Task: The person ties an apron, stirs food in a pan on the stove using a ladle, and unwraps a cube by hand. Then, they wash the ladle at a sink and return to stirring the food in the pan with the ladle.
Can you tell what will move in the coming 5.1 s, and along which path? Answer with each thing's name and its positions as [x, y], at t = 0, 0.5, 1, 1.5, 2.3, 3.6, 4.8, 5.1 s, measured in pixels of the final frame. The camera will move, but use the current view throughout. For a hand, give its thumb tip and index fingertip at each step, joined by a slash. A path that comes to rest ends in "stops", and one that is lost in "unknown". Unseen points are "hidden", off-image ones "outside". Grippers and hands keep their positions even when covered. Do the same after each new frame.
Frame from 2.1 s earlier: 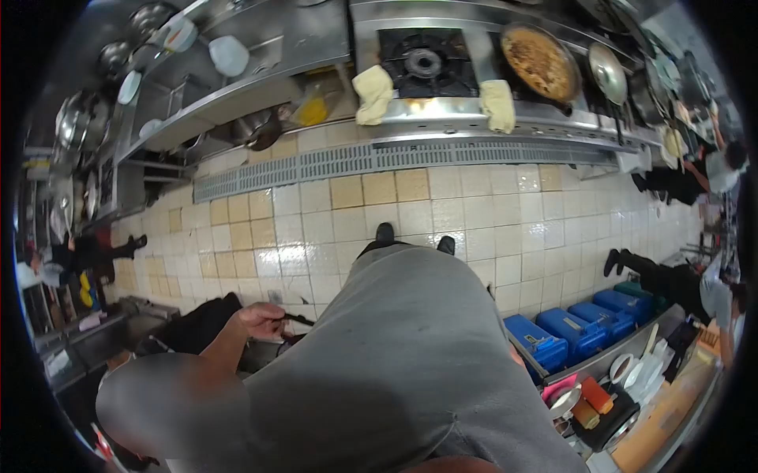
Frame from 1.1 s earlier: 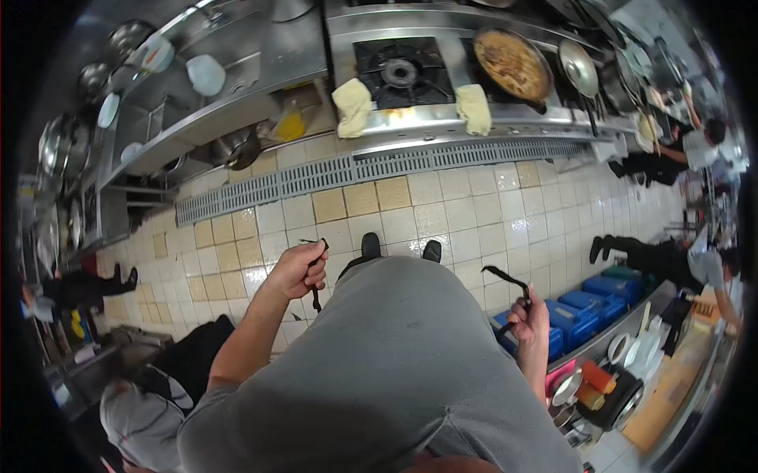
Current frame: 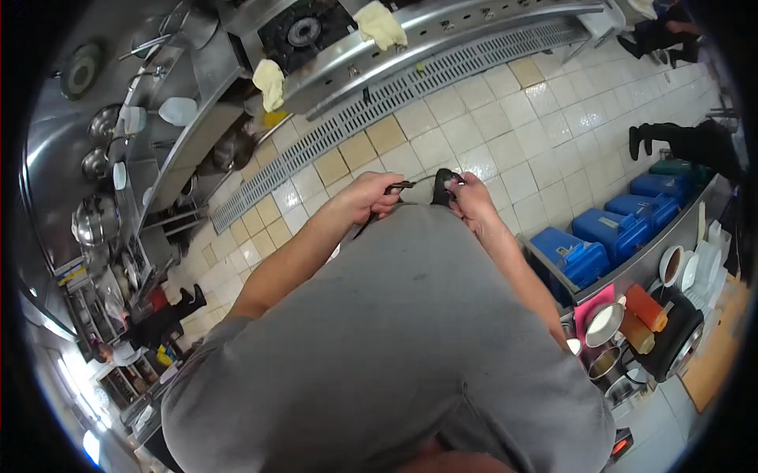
left hand: [399, 175]/[386, 190] [445, 198]/[443, 213] [455, 199]/[453, 215] [456, 204]/[442, 216] [301, 249]/[310, 249] [269, 140]/[274, 142] [275, 89]/[270, 87] [280, 87]/[278, 86]
right hand: [445, 182]/[446, 182] [452, 195]/[461, 196] [458, 201]/[467, 197] [450, 204]/[455, 196] [458, 263]/[457, 261] [357, 170]/[364, 173] [473, 116]/[482, 122] [525, 95]/[524, 103]

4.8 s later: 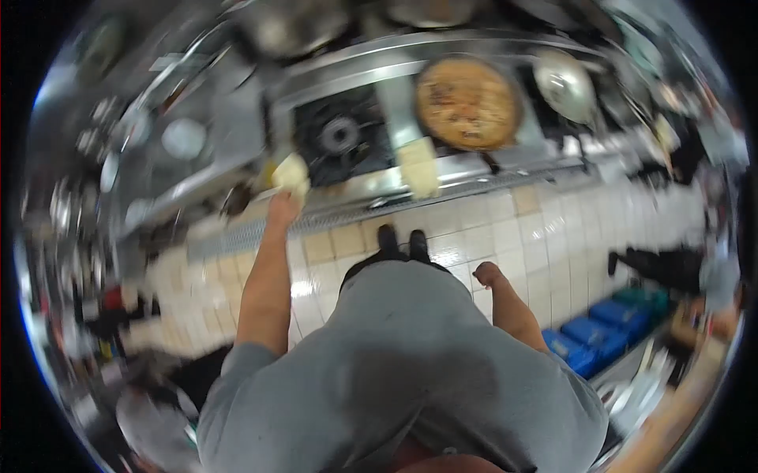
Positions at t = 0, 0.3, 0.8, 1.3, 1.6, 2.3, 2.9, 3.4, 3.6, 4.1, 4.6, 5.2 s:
metal ladle with black handle: [580, 109] [580, 109] [580, 109] [581, 125] [557, 159] [499, 121] [492, 113] [541, 112] [535, 121] [521, 131] [518, 106] [525, 123]
left hand: [298, 200]/[292, 191] [302, 197]/[299, 190] [414, 204]/[409, 193] [433, 186]/[420, 166] [433, 186]/[424, 163] [426, 173]/[422, 168] [432, 174]/[428, 175] [432, 174]/[429, 174] [431, 176]/[428, 174] stops
right hand: [470, 272]/[476, 276] [523, 271]/[518, 274] [581, 130]/[564, 131] [609, 174]/[605, 164] [598, 182]/[595, 166] [548, 156]/[545, 148] [544, 131]/[532, 119] [569, 144]/[566, 136] [562, 155]/[557, 152] [565, 172]/[556, 166] [543, 138]/[540, 133] [563, 167]/[557, 154]

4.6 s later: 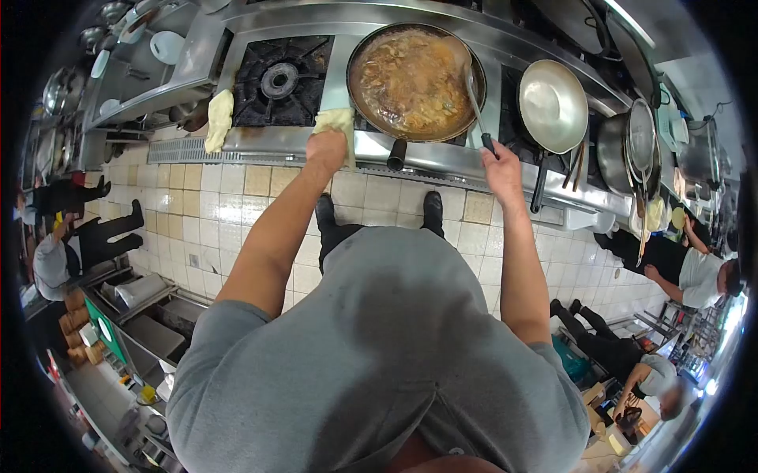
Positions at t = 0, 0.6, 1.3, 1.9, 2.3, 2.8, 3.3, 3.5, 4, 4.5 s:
metal ladle with black handle: [475, 104] [469, 124] [481, 137] [465, 138] [469, 130] [444, 131] [490, 111] [483, 97] [426, 83] [447, 133]
right hand: [482, 150]/[483, 142] [486, 193]/[489, 175] [500, 201]/[507, 180] [485, 182]/[476, 183] [489, 188]/[481, 186] [467, 194]/[471, 178] [502, 167]/[509, 153] [495, 142]/[499, 133] [452, 133]/[458, 113] [494, 193]/[489, 170]

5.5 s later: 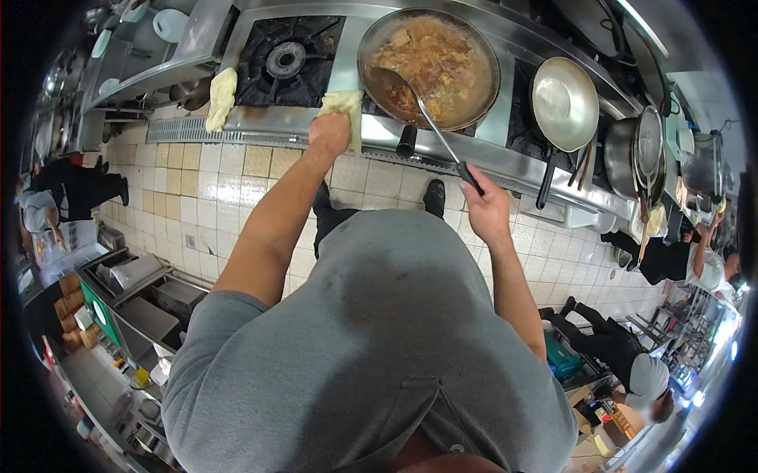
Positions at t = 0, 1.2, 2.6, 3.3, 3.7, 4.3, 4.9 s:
metal ladle with black handle: [431, 123] [453, 123] hidden hidden hidden hidden hidden
small seasoning cube: hidden hidden hidden hidden hidden [315, 463] [257, 343]
foil cube wrapper: hidden hidden hidden hidden hidden [315, 463] [258, 339]
left hand: [339, 132]/[341, 122] [339, 127]/[340, 119] [343, 311]/[347, 303] [346, 346]/[355, 341] [326, 337]/[334, 329] [313, 435]/[326, 434] [246, 336]/[250, 329]
right hand: [463, 185]/[468, 167] [475, 190]/[483, 171] outside outside outside [309, 464]/[314, 466] [268, 347]/[267, 345]

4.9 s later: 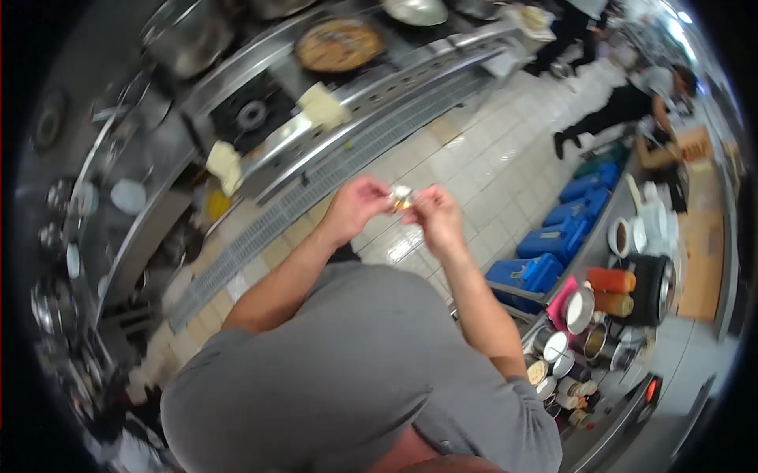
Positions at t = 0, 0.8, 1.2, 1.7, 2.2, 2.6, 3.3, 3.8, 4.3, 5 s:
metal ladle with black handle: hidden [354, 46] [354, 46] [354, 46] [354, 46] [354, 46] [354, 46] [354, 46] [358, 40] [385, 30]
small seasoning cube: [403, 202] [294, 104] [327, 40] hidden hidden hidden hidden hidden hidden hidden
foil cube wrapper: [400, 195] [291, 101] [316, 89] [321, 62] hidden hidden hidden hidden hidden hidden
left hand: [388, 201]/[386, 194] [289, 112]/[287, 100] [303, 88]/[304, 86] [314, 63]/[317, 60] [284, 89]/[281, 86] [213, 145]/[218, 145] [226, 383]/[235, 393] [253, 290]/[258, 291] [314, 107]/[312, 98] [325, 106]/[312, 94]
right hand: [413, 192]/[412, 197] [295, 105]/[299, 100] [329, 44]/[333, 48] [319, 58]/[317, 62] [275, 76]/[269, 76] [218, 137]/[204, 144] [251, 157]/[244, 159] [363, 29]/[364, 29] [381, 57]/[386, 57] [425, 45]/[422, 45]

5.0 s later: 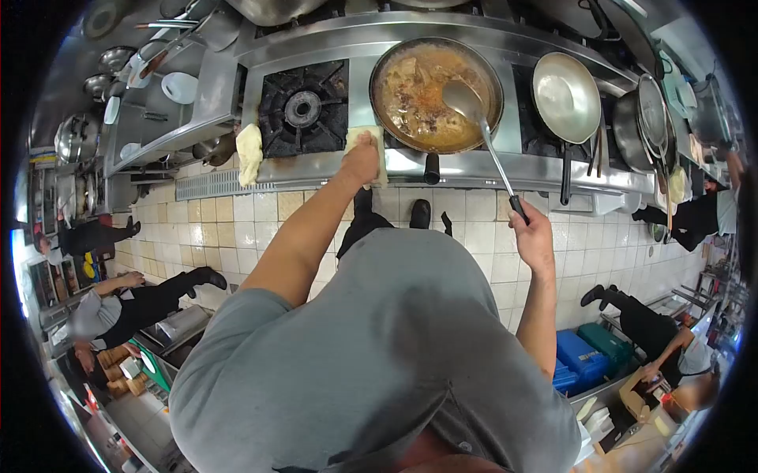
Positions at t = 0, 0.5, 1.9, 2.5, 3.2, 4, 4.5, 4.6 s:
metal ladle with black handle: [489, 144] [467, 138] [479, 115] [499, 133] [474, 127] [462, 135] [440, 112] [439, 111]
right hand: [512, 213]/[511, 203] [486, 187]/[480, 193] [511, 171]/[513, 144] [530, 200]/[534, 175] [505, 190]/[509, 166] [492, 201]/[497, 181] [469, 174]/[474, 151] [470, 171]/[470, 147]

